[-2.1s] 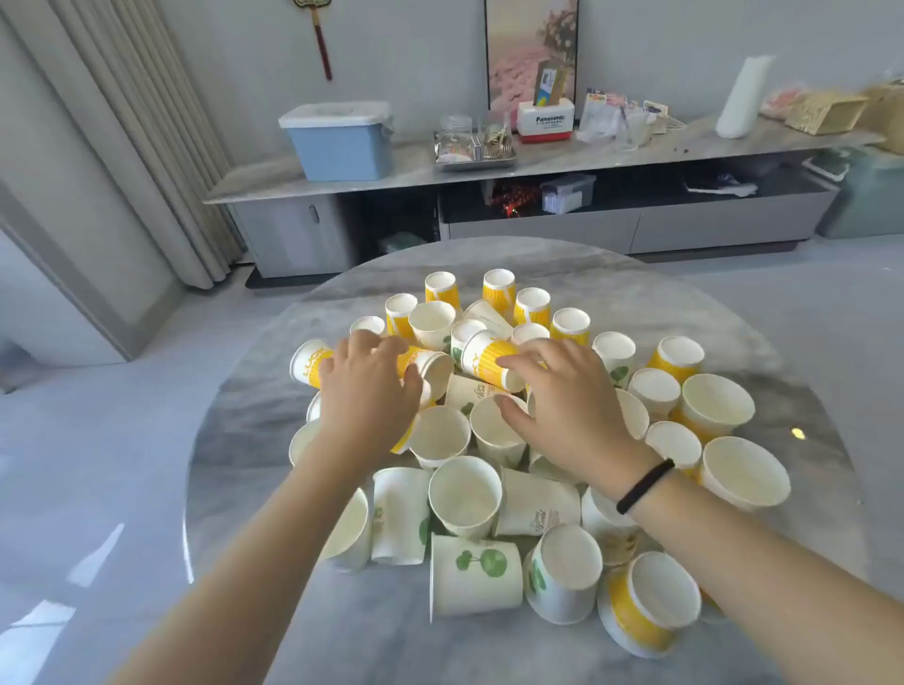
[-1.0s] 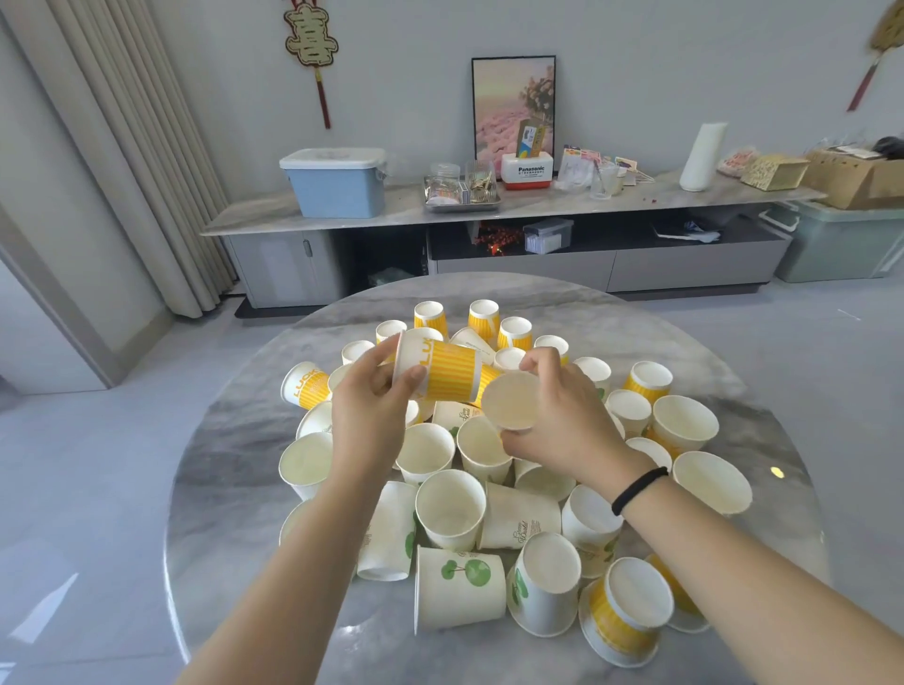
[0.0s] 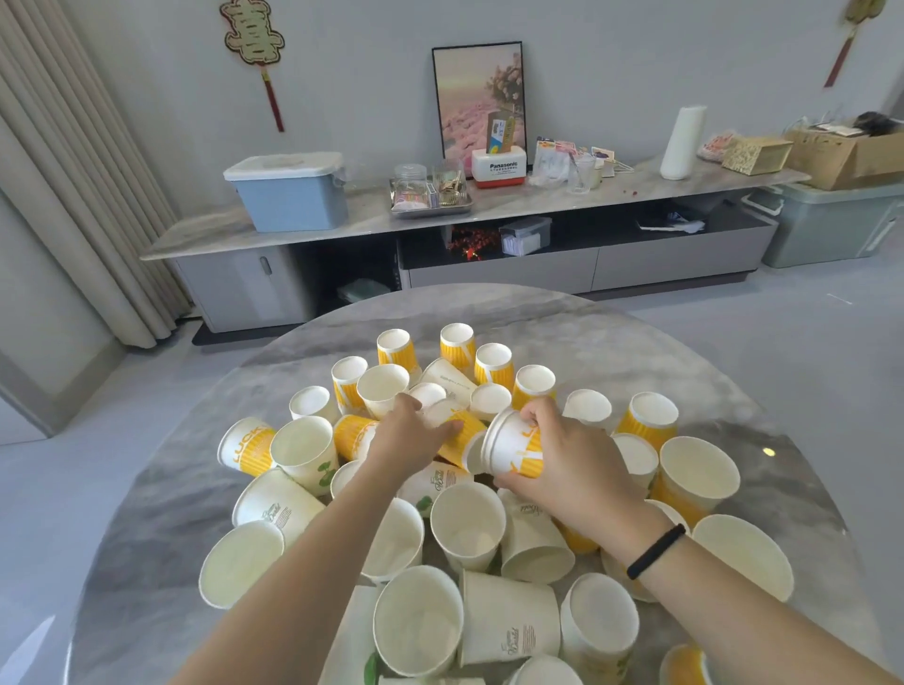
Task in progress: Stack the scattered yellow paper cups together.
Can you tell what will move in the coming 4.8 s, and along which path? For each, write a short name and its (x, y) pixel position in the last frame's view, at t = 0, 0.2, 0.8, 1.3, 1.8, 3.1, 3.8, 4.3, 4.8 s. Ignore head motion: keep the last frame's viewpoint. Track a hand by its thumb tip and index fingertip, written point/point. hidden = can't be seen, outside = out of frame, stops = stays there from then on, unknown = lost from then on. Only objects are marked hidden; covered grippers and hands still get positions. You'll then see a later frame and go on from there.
yellow paper cup: (516, 446) (514, 449) (489, 450) (480, 466) (478, 478) (356, 470) (322, 447) (356, 430) (412, 413)
yellow paper cup: hidden hidden (360, 498) (362, 483) (399, 452) hidden hidden hidden hidden
yellow paper cup: (250, 446) (250, 446) (250, 446) (250, 446) (250, 446) hidden (250, 422) hidden hidden
left hand: (459, 418)/(420, 404) (442, 421)/(438, 415) (413, 413)/(422, 416) (357, 505)/(377, 437) (423, 442)/(408, 393) (270, 440)/(289, 448) (226, 400)/(223, 378) (313, 403)/(338, 373) (391, 439)/(369, 427)
right hand: (493, 466)/(521, 407) (489, 469)/(516, 409) (460, 486)/(489, 408) (450, 503)/(476, 414) (438, 525)/(467, 421) (323, 512)/(351, 412) (294, 482)/(325, 399) (319, 473)/(354, 379) (389, 441)/(433, 370)

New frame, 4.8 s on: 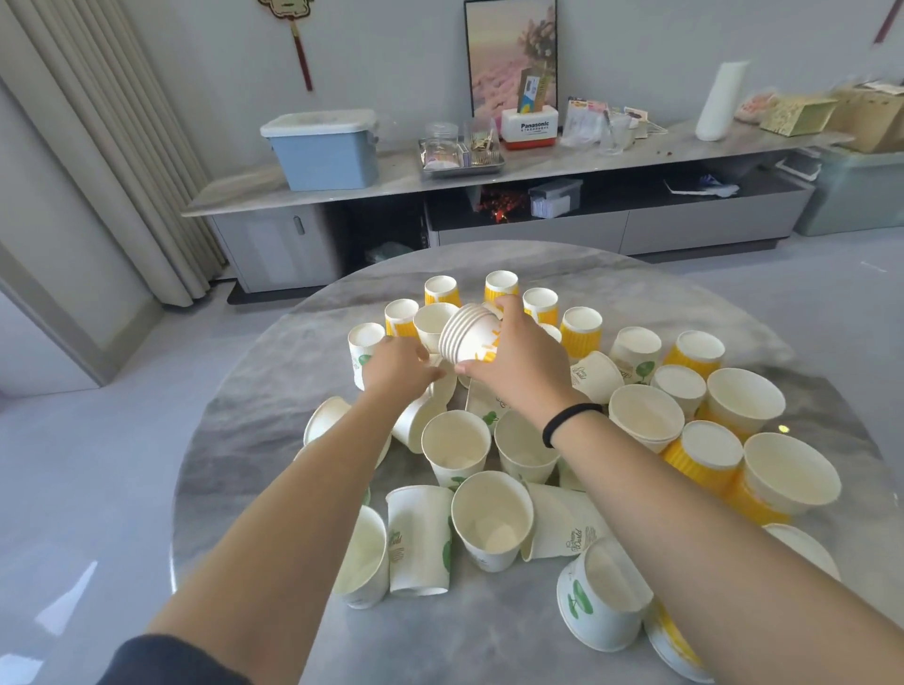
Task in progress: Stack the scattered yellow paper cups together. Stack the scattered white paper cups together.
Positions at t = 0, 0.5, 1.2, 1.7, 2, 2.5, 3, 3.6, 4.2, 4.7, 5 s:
yellow paper cup: (477, 336) (504, 347) (477, 319) (489, 316) (497, 333) (461, 355) (328, 400) (265, 427) (243, 442) stops
yellow paper cup: (403, 318) (405, 323) (408, 330) (416, 279) (442, 315) hidden hidden hidden hidden hidden hidden
left hand: (448, 369)/(425, 359) (401, 321)/(417, 320) (418, 322)/(397, 287) (429, 299)/(421, 250) (455, 325)/(457, 283) (439, 287)/(425, 275) (318, 390)/(289, 357) (212, 433)/(251, 437) (199, 428)/(221, 426) (479, 597)/(479, 591) outside
right hand: (457, 360)/(496, 298) (499, 366)/(523, 304) (463, 336)/(493, 277) (472, 335)/(502, 275) (483, 363)/(503, 278) (442, 395)/(475, 300) (323, 451)/(332, 368) (217, 432)/(248, 380) (276, 463)/(264, 430) (507, 684)/(488, 624) outside

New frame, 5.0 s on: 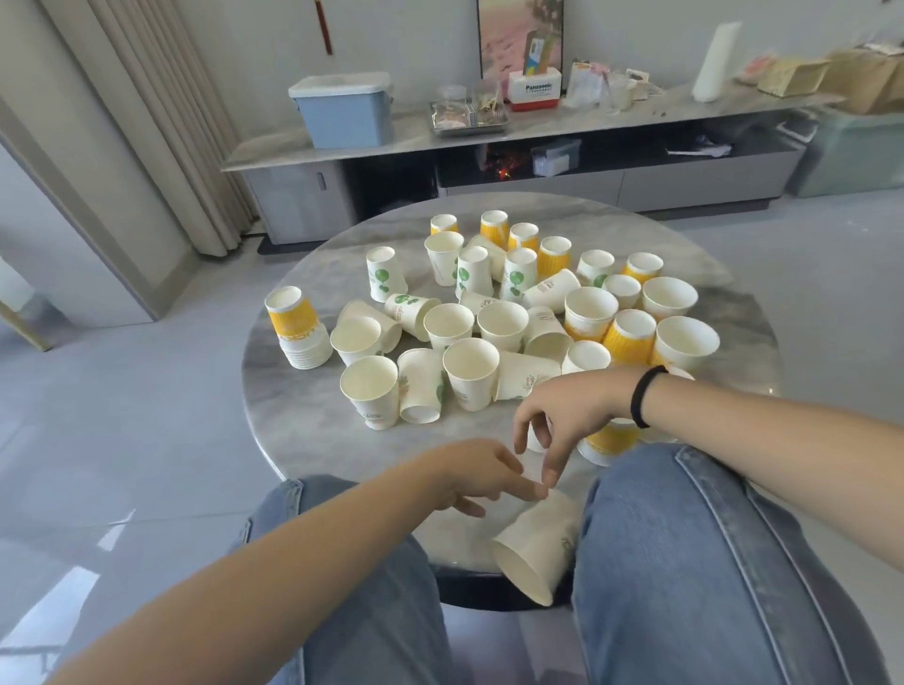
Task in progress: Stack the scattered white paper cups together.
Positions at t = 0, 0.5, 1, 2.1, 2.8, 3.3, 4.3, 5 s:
white paper cup with green print: (540, 547) (535, 538) (519, 468) (536, 418) (533, 370) (497, 383) (480, 386) (468, 382)
white paper cup with green print: (539, 419) (539, 419) hidden (534, 440) hidden hidden hidden hidden
white paper cup with green print: (371, 390) (371, 390) (371, 390) (371, 390) (371, 390) (380, 401) (431, 370) hidden
left hand: (544, 487)/(521, 467) (553, 518)/(537, 492) (536, 449)/(537, 438) (479, 381)/(473, 380) (478, 346)/(490, 362) (413, 371)/(398, 354) (429, 353)/(430, 343) (428, 357)/(431, 366)
right hand: (537, 484)/(515, 453) (568, 497)/(538, 474) (552, 470)/(506, 422) (527, 433)/(525, 386) (524, 386)/(551, 344) (483, 398)/(514, 357) (467, 387)/(489, 380) (453, 391)/(472, 375)

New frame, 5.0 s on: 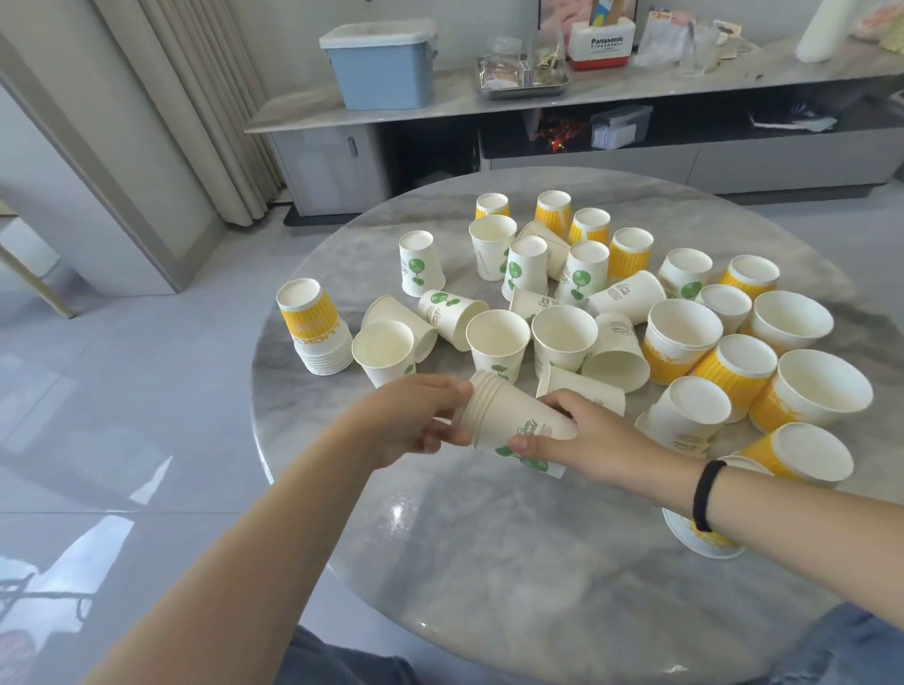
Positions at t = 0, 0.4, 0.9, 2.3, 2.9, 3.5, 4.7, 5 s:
white paper cup with green print: (520, 421) (513, 422) (533, 385) (508, 366) (516, 356) (550, 332) (535, 307) (549, 282)
white paper cup with green print: (384, 352) (385, 358) (478, 368) hidden hidden hidden hidden hidden
white paper cup with green print: (401, 322) (401, 322) (401, 322) (402, 347) (463, 338) hidden hidden hidden
white paper cup with green print: (453, 318) (453, 318) (453, 318) (453, 318) (453, 318) (466, 298) hidden hidden
left hand: (471, 387)/(476, 401) (393, 371)/(389, 379) (467, 341)/(484, 363) (390, 328)/(379, 314) (458, 312)/(476, 313) (467, 291)/(463, 283) (439, 249)/(425, 274) (443, 246)/(391, 242)
right hand: (503, 438)/(525, 410) (500, 432)/(520, 410) (520, 393)/(544, 372) (500, 377)/(522, 355) (505, 373)/(532, 352) (538, 352)/(570, 329) (526, 334)/(548, 303) (540, 313)/(564, 279)

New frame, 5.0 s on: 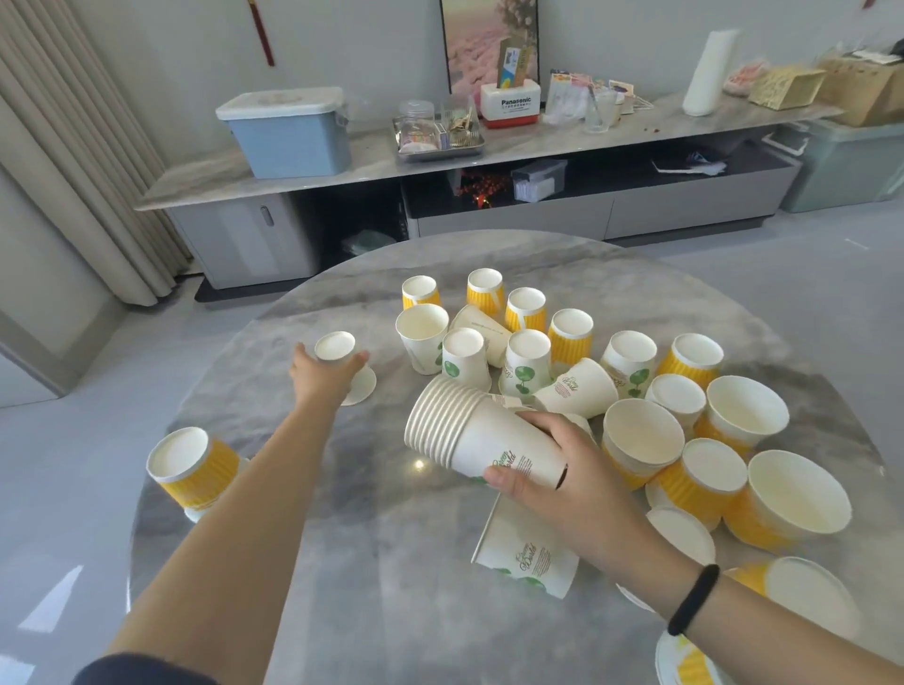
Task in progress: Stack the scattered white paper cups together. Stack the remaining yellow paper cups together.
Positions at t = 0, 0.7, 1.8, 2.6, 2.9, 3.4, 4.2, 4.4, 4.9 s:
white paper cup with green print: (492, 439) (504, 455) (261, 557) (221, 519) (217, 535) (207, 537) stops
white paper cup with green print: (343, 366) (378, 464) hidden hidden hidden hidden hidden hidden hidden
white paper cup with green print: (525, 547) (525, 547) (525, 547) (525, 547) (525, 547) (525, 547) (500, 458) (517, 393) (502, 455)
left hand: (369, 348)/(310, 345) (395, 451)/(393, 434) (166, 553)/(235, 536) (145, 502)/(214, 499) (130, 520)/(187, 512) (291, 555)/(279, 517) (479, 454)/(490, 432) (504, 388)/(517, 365) (503, 462)/(526, 453)
right hand: (486, 466)/(509, 419) (499, 491)/(515, 422) (234, 629)/(257, 536) (207, 573)/(225, 510) (218, 576)/(250, 492) (366, 590)/(377, 524) (582, 443)/(570, 420) (585, 452)/(576, 429) (614, 502)/(610, 500)

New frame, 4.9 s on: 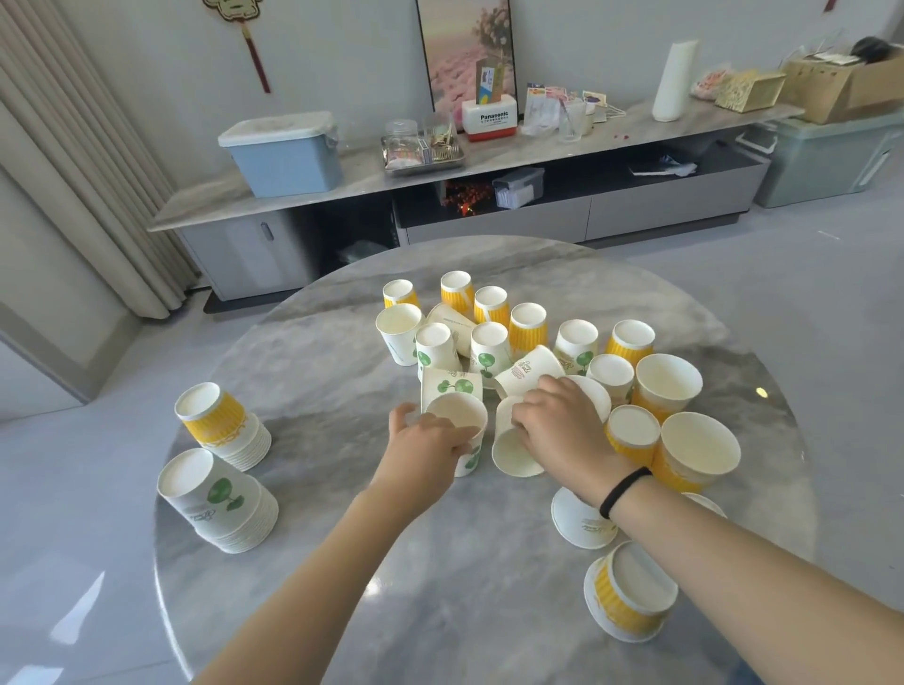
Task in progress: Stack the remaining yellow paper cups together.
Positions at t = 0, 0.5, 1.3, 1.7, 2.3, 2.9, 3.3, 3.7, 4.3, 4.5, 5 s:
white paper cup with green print: (517, 438) (478, 397) (448, 441) hidden hidden hidden hidden hidden hidden hidden hidden
white paper cup with green print: (452, 386) (452, 386) (436, 380) (447, 410) (446, 423) (446, 434) stops
wide yellow paper cup: (588, 400) (588, 400) (588, 400) (569, 422) (566, 393) (691, 379) (730, 427) (708, 448) (742, 465) (742, 465) hidden
wide yellow paper cup: (631, 434) (631, 434) (631, 434) (631, 434) (631, 434) (631, 434) (629, 447) (610, 423) (695, 382) (701, 416) (670, 437)
left hand: (456, 429)/(478, 422) (405, 410)/(419, 393) (414, 372)/(412, 375) (445, 407)/(451, 401) (517, 435)/(510, 414) (642, 418)/(602, 377) (675, 452)/(649, 383) (643, 422)/(606, 372) (660, 376)/(667, 387) (643, 368)/(642, 369) (654, 386)/(656, 379)
right hand: (551, 459)/(542, 455) (500, 352)/(495, 356) (481, 395)/(482, 392) (548, 403)/(551, 404) (584, 384)/(588, 393) (699, 364)/(695, 368) (719, 418)/(717, 423) (700, 465)/(694, 462) (729, 374)/(734, 323) (693, 433)/(709, 355) (707, 454)/(699, 414)

